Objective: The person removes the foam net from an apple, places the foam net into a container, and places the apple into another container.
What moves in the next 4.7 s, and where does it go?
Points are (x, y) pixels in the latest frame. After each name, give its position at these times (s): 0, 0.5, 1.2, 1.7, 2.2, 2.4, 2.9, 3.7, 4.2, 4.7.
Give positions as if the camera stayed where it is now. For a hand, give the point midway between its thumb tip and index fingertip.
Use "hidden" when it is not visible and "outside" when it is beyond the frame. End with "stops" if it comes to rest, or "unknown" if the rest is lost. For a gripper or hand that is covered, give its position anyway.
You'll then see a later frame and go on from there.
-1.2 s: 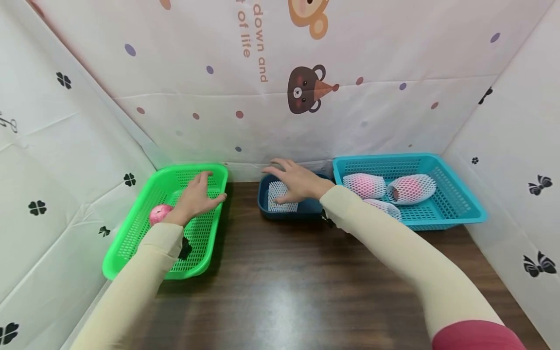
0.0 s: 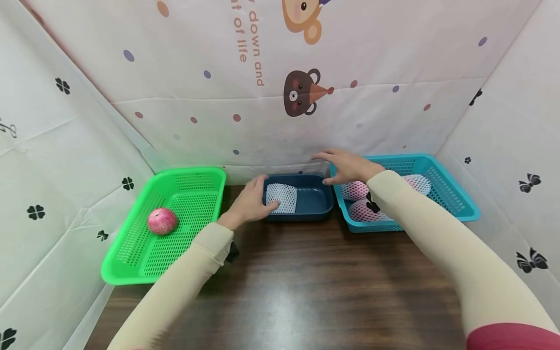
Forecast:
red apple: (411, 182) (411, 182) (411, 182) (411, 182) (411, 182) (411, 182) (411, 182) (392, 187) stops
white foam net sleeve: (417, 184) (417, 184) (417, 184) (417, 184) (417, 184) (417, 184) (417, 184) (391, 188) stops
left hand: (274, 189) (300, 194) (335, 203) (348, 206) (351, 209) (351, 210) unknown
right hand: (319, 170) (338, 168) (361, 171) (367, 172) (379, 174) (385, 176) (401, 178) (400, 191) (399, 193) unknown

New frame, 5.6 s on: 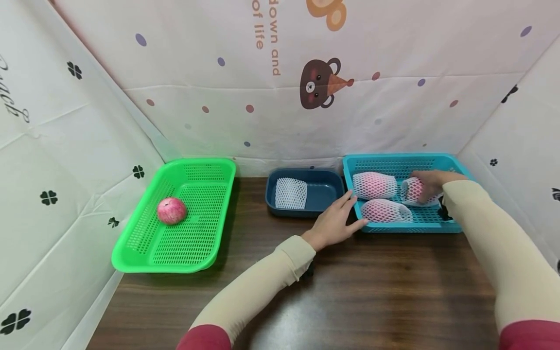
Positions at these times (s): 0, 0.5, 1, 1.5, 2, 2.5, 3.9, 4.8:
red apple: (418, 190) (421, 185) (419, 181) (421, 178) (423, 180) (422, 179) (415, 180) (404, 179)
white foam net sleeve: (417, 191) (419, 186) (417, 182) (418, 179) (420, 181) (419, 180) (412, 181) (401, 179)
left hand: (365, 210) (364, 210) (364, 210) (365, 211) (363, 209) (356, 204) (324, 203) (308, 205)
right hand: (420, 190) (423, 185) (421, 182) (422, 179) (423, 180) (421, 180) (413, 180) (401, 177)

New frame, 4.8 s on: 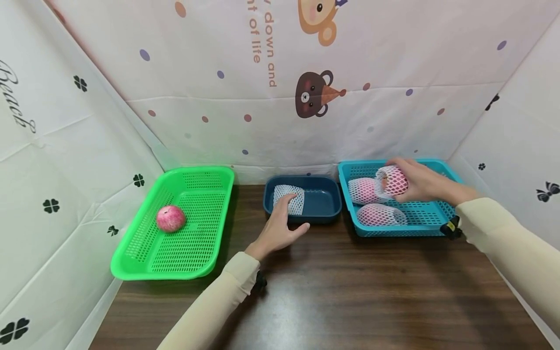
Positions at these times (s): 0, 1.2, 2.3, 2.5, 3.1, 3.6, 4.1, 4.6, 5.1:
red apple: (395, 182) (363, 191) (327, 202) (323, 205) (311, 214) (307, 224) (303, 233) (300, 242) (300, 243)
white foam net sleeve: (392, 182) (361, 191) (325, 203) (321, 206) (309, 215) (305, 224) (301, 234) (298, 243) (298, 243)
left hand: (305, 210) (291, 213) (281, 214) (280, 215) (278, 220) (278, 222) (276, 224) (275, 226) (274, 229)
right hand: (393, 181) (361, 191) (325, 202) (320, 206) (308, 214) (305, 223) (301, 234) (298, 243) (298, 244)

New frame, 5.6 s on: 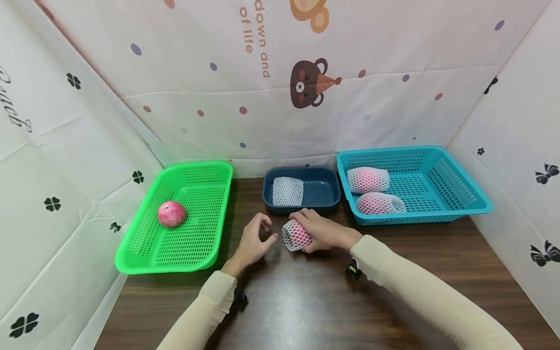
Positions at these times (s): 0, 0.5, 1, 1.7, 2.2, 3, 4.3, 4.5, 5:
red apple: (299, 233) (297, 232) (298, 230) (302, 229) (302, 231) (298, 228) (281, 232) (279, 232) (276, 235)
white foam net sleeve: (297, 234) (296, 233) (297, 230) (304, 229) (311, 230) (311, 230) (294, 229) (294, 228) (296, 223)
left hand: (275, 231) (281, 239) (285, 237) (296, 232) (306, 234) (303, 231) (285, 234) stops
right hand: (297, 235) (297, 233) (299, 231) (308, 224) (315, 224) (317, 227) (312, 225) (312, 223) (312, 217)

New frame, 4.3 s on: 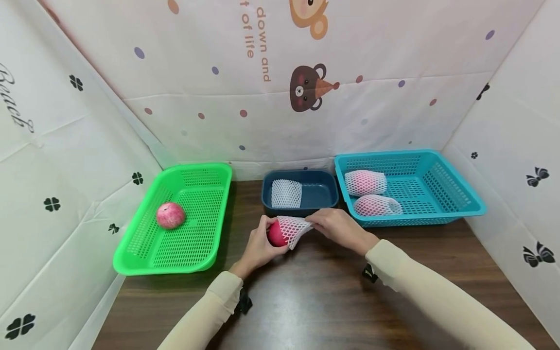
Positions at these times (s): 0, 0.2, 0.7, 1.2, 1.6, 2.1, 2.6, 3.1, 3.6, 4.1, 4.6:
white foam net sleeve: (293, 230) (293, 230) (295, 225) (301, 215) (301, 198) (295, 186) (302, 178) (303, 180) (303, 185) (306, 189) (307, 189)
right hand: (311, 227) (310, 225) (311, 218) (313, 205) (312, 195) (307, 186) (309, 178) (308, 180) (310, 187) (318, 197) (318, 195)

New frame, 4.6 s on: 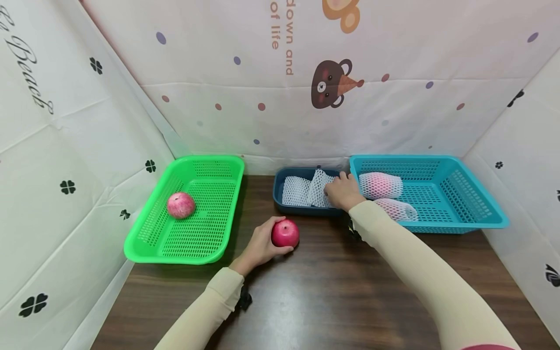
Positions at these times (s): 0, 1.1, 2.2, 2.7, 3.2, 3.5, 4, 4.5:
red apple: (284, 234) (288, 233) (290, 233) (288, 230) (285, 224) (278, 216) (265, 204) (247, 194)
white foam net sleeve: (322, 189) (324, 189) (334, 188) stops
left hand: (290, 234) (292, 237) (294, 236) (292, 233) (289, 226) (283, 218) (269, 205) (250, 194)
right hand: (332, 195) (329, 189) (309, 203) (305, 214) (301, 217) (298, 217) (288, 216) (274, 218)

